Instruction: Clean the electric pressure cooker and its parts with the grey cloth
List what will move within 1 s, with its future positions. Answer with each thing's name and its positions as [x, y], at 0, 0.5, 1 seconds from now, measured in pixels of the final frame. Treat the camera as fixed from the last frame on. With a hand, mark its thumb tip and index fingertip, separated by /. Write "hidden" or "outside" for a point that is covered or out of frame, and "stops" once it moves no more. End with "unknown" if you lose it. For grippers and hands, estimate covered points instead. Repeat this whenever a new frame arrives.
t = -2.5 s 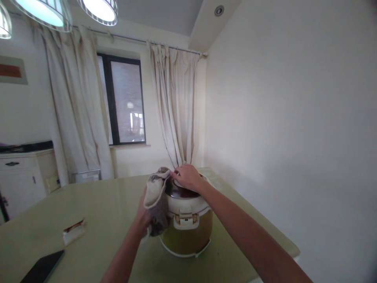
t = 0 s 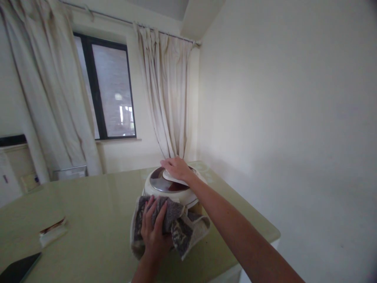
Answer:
grey patterned cloth: [170, 222] [164, 217] [153, 197]
left hand: [171, 219]/[168, 203] [175, 223]/[185, 209] [151, 176]/[152, 172]

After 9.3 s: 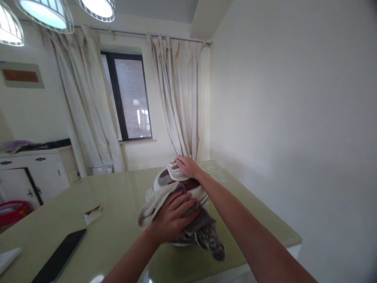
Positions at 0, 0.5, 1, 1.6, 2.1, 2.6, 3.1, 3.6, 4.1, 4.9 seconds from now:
grey patterned cloth: [181, 215] [178, 194] [174, 192] [175, 192] [175, 193] [181, 195] [181, 195] [188, 189] [181, 189] [173, 188]
left hand: [189, 219]/[200, 211] [181, 184]/[184, 181] [172, 182]/[181, 176] [170, 183]/[181, 178] [174, 183]/[182, 179] [189, 189]/[195, 181] [170, 195]/[170, 179] [179, 200]/[182, 180] [152, 185]/[157, 180] [152, 187]/[155, 182]
right hand: [176, 161]/[174, 164] [179, 159]/[176, 163] [181, 157]/[177, 163] [181, 156]/[178, 162] [181, 156]/[178, 162] [193, 153]/[187, 159] [198, 196]/[197, 180] [189, 195]/[194, 180] [186, 189]/[186, 182] [160, 188]/[163, 182]

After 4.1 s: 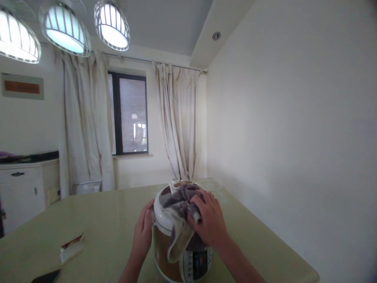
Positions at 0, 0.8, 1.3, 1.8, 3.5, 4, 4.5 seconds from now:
grey patterned cloth: [184, 212] [175, 211] [160, 204] [204, 200] [193, 211] [158, 206] [179, 214]
right hand: [189, 212]/[189, 204] [160, 211]/[163, 203] [149, 201]/[149, 198] [204, 196]/[204, 191] [188, 207]/[191, 195] [142, 204]/[150, 195] [179, 216]/[181, 199]

